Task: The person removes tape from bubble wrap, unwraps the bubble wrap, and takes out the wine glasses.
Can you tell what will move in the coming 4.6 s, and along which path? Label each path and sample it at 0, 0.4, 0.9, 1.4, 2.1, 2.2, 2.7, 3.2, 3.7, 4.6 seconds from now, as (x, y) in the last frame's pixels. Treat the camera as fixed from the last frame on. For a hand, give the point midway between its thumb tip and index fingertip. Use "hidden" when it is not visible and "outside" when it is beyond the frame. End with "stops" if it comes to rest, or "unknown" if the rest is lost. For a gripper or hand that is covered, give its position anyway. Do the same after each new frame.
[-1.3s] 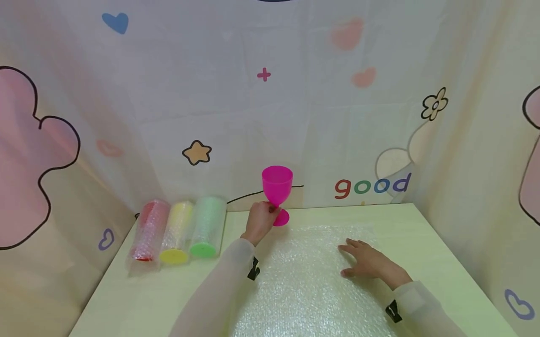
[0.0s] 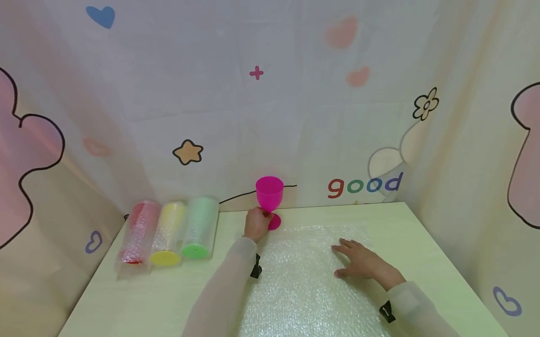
left hand: (275, 213) (274, 214) (270, 215) (266, 220) (254, 226) (251, 226) (227, 220) (212, 220) (210, 218) (214, 221)

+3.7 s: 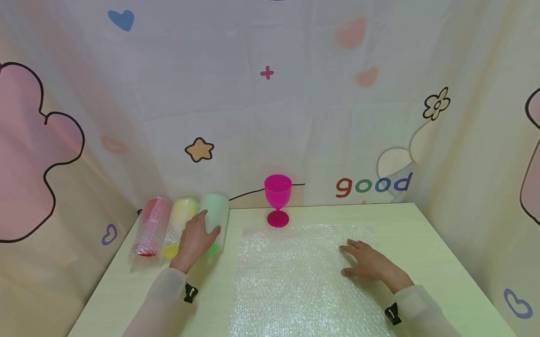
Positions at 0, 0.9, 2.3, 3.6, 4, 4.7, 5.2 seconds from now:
green plastic wine glass: (213, 222) (219, 223) (223, 223) (272, 249) (281, 252) (290, 258) (294, 261)
small clear bubble wrap sheet: (214, 223) (220, 224) (224, 225) (273, 250) (282, 253) (291, 259) (295, 262)
left hand: (219, 215) (223, 217) (224, 218) (269, 240) (279, 241) (290, 247) (292, 245)

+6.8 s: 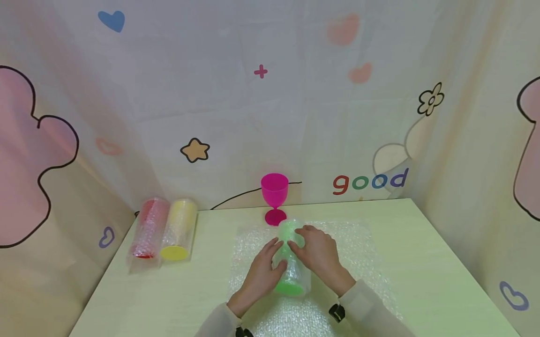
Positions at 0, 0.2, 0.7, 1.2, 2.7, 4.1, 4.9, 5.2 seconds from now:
small clear bubble wrap sheet: (293, 262) (293, 262) (293, 262) (295, 262) (300, 262) (306, 262) stops
left hand: (286, 245) (286, 244) (289, 243) (288, 244) (299, 239) (301, 243) (300, 241) (304, 236)
right hand: (295, 234) (295, 236) (297, 234) (304, 231) (317, 230) (336, 237) (316, 221) (311, 221)

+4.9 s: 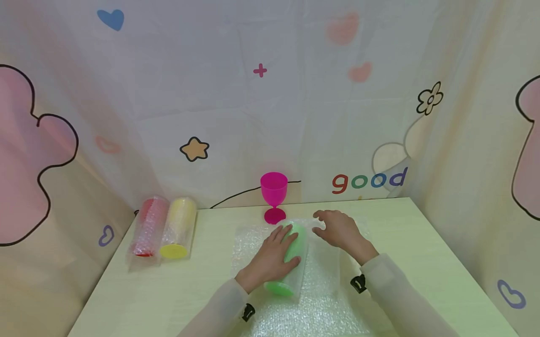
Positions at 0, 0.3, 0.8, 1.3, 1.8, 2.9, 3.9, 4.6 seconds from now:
left hand: (299, 240) (303, 234) (300, 236) (292, 234) (285, 232) (285, 234) unknown
right hand: (315, 220) (310, 220) (313, 218) (326, 220) (333, 225) (338, 228) (312, 223) (309, 226)

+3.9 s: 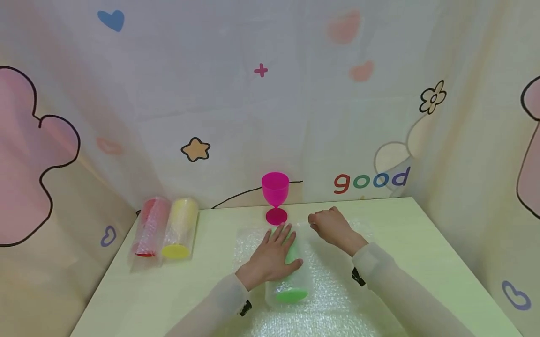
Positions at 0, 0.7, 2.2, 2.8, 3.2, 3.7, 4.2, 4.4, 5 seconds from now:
green plastic wine glass: hidden (285, 266) (278, 267) (271, 265) (273, 267) (267, 267) (260, 267) (259, 266) (256, 268)
small clear bubble wrap sheet: (310, 266) (307, 266) (302, 267) (297, 267) (297, 268) (294, 267) (290, 267) stops
right hand: (313, 223) (311, 227) (318, 265) stops

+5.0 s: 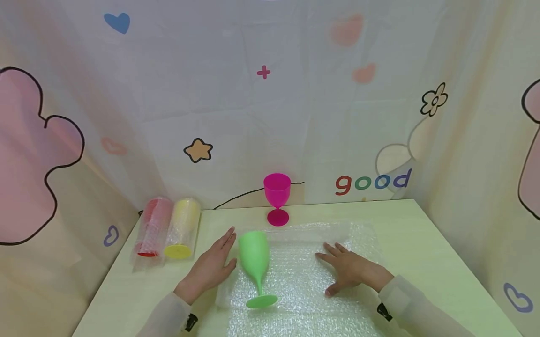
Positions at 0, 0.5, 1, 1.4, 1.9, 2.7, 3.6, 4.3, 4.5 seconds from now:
left hand: (241, 240) (244, 224) (245, 225) (243, 226) (234, 228) (232, 231) (254, 258) (266, 283) (269, 284)

